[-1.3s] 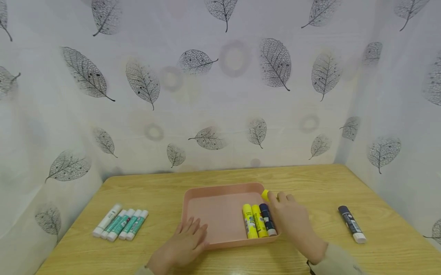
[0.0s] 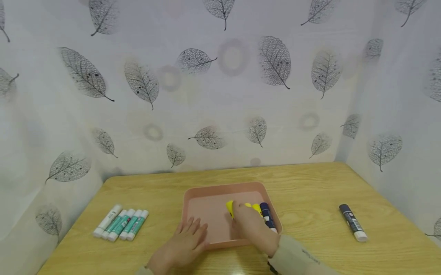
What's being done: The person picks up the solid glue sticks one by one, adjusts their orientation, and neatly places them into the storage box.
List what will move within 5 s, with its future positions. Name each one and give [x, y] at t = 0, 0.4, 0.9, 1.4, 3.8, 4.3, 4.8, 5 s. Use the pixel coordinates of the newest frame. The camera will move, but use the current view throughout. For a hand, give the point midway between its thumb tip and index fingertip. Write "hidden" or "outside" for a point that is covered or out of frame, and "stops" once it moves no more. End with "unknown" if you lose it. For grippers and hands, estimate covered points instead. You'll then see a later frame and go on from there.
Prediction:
yellow glue stick: [234, 213] [237, 218] [238, 220] [241, 220] stops
navy blue glue stick: [353, 222] [353, 222] [353, 222] [353, 222] hidden [333, 201] [307, 197] [293, 198]
right hand: [233, 214] [235, 219] [235, 224] [239, 224] unknown

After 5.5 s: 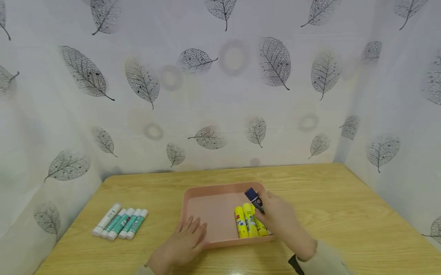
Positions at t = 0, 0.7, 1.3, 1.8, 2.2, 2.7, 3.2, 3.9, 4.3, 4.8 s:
navy blue glue stick: [258, 203] [227, 218] [231, 221] stops
right hand: [257, 203] [224, 209] [227, 217] [229, 221] [239, 220] [252, 232] [250, 237] unknown

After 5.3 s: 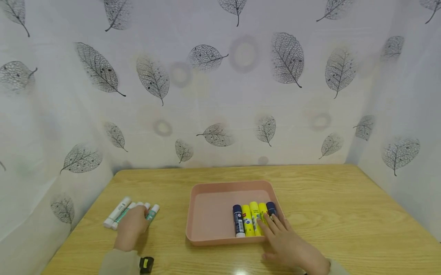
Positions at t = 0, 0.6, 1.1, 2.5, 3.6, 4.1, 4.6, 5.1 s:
teal and white glue stick: [149, 218] [152, 218] [161, 211] hidden hidden hidden [194, 224] [194, 224]
left hand: [146, 220] [149, 223] [162, 216] [200, 226] [197, 226] [196, 225] [176, 205] [145, 208]

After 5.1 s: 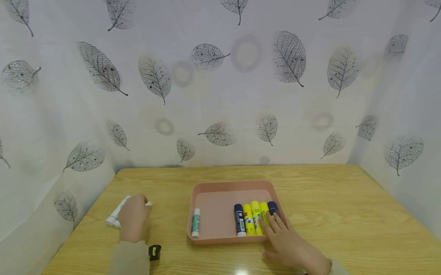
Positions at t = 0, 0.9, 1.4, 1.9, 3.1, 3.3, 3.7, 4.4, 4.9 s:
teal and white glue stick: [141, 215] [147, 215] [151, 217] [160, 205] [200, 213] [201, 215] [203, 219] [204, 222] [204, 223]
left hand: [146, 206] [143, 216] [146, 219] [159, 208] [199, 217] [200, 218] [202, 220] [203, 225] [203, 219]

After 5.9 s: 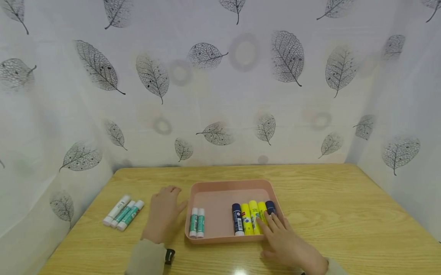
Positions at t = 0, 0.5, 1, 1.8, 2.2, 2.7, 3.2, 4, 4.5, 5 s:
thicker teal and white glue stick: [130, 215] [130, 215] [130, 215] [138, 219] [140, 203] [150, 191] [167, 192] [197, 204] [206, 208] [208, 220]
left hand: [183, 196] [149, 199] [136, 210] [141, 216] [143, 201] [150, 188] [168, 191] [199, 203] [209, 206] [209, 220]

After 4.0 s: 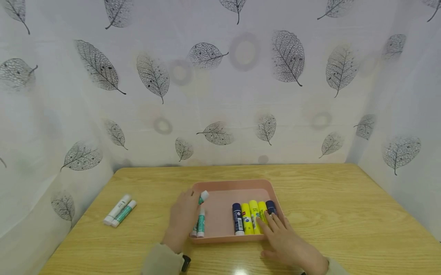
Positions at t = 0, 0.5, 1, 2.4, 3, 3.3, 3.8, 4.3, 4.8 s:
thicker teal and white glue stick: [198, 204] [206, 207] [208, 220] stops
teal and white glue stick: [124, 214] [124, 214] [124, 214] [124, 214] [124, 214] [124, 214] [124, 214] [128, 213] [139, 215]
left hand: [199, 202] [209, 206] [209, 219] [200, 208] [156, 197] [137, 203] [127, 207] [130, 211] [137, 216]

